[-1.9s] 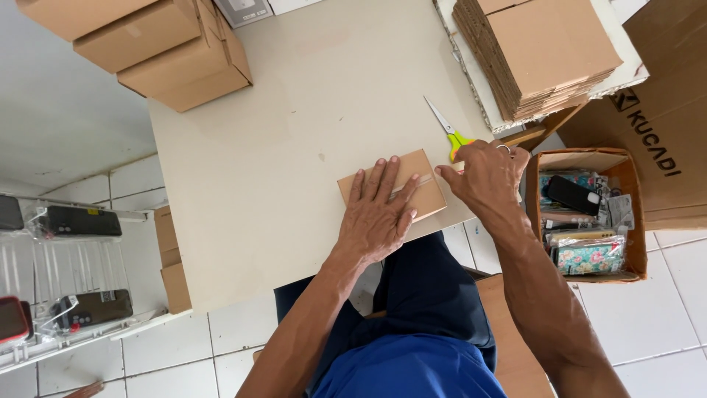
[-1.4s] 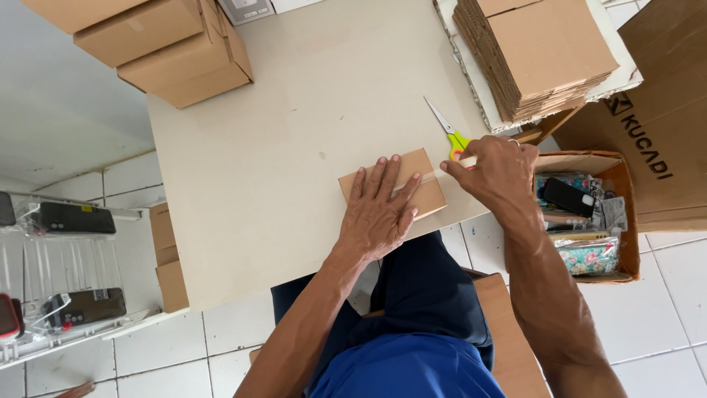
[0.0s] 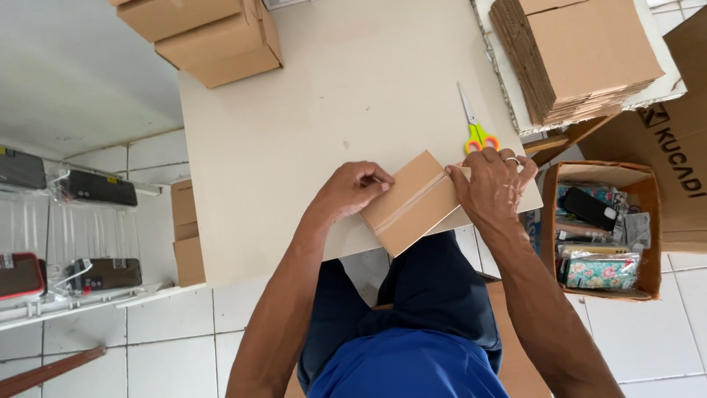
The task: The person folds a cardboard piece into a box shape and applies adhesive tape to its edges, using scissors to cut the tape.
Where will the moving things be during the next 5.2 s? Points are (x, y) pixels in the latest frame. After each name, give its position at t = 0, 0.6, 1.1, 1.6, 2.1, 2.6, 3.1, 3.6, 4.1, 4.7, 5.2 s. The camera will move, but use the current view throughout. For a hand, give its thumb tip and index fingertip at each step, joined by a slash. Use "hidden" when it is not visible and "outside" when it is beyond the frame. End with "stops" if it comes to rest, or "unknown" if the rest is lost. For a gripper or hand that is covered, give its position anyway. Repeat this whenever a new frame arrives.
small brown cardboard box: (411, 203) (406, 228) (411, 233) (406, 232) (407, 234) (410, 234) (417, 230) (418, 222) (413, 218) (410, 219) (407, 221)
roll of clear tape: (471, 176) (455, 180) (450, 164) (446, 154) (432, 149) (431, 143) (413, 125) stops
yellow-handled scissors: (473, 124) (473, 124) (473, 124) (473, 124) (473, 124) (473, 124) (517, 118) (480, 128) (471, 144) (479, 146) (456, 158)
left hand: (388, 189)/(392, 182) (433, 197)/(430, 178) (433, 200)/(427, 185) (424, 197)/(419, 187) (427, 200)/(435, 180) (430, 200)/(439, 172) (432, 198)/(437, 169) (428, 189)/(426, 160) (422, 185)/(420, 156) (418, 184)/(415, 156) (414, 186)/(411, 157)
right hand: (453, 169)/(469, 168) (440, 177)/(453, 171) (458, 183)/(463, 176) (468, 165)/(456, 154) (448, 131)/(434, 127) (449, 133)/(434, 115) (477, 146)/(491, 125) (489, 154)/(495, 140) (498, 157)/(487, 138) (504, 153)/(492, 137) (481, 159)/(475, 143)

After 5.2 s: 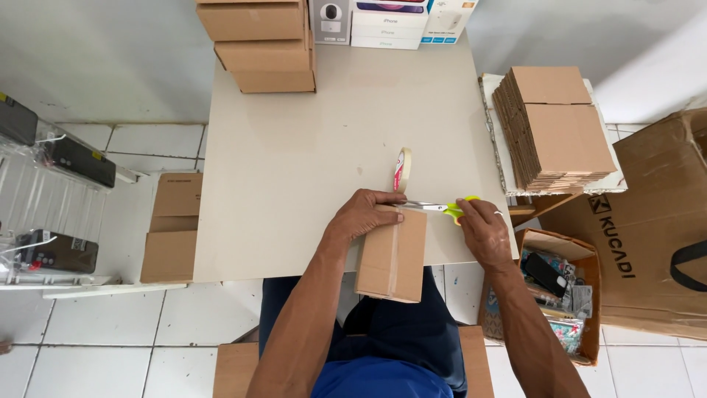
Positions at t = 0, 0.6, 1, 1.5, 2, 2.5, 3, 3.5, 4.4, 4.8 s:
roll of clear tape: (402, 170) (402, 170) (397, 165) (388, 160) (386, 160) (377, 158) (410, 138) (431, 150) stops
left hand: (405, 224)/(405, 199) (404, 224)/(406, 200) (403, 227)/(404, 197) (405, 225)/(399, 188) (406, 226)/(398, 184) (408, 224)/(401, 185) (404, 223)/(399, 200) (397, 216)/(394, 206) (379, 211)/(375, 201) (328, 196)/(360, 204)
right hand: (459, 214)/(457, 200) (455, 213)/(451, 200) (459, 215)/(455, 203) (452, 200)/(444, 197) (403, 211)/(400, 215) (383, 173)/(380, 163) (416, 153)/(413, 144) (401, 290)/(411, 269) (383, 291)/(379, 274) (432, 273)/(429, 251)

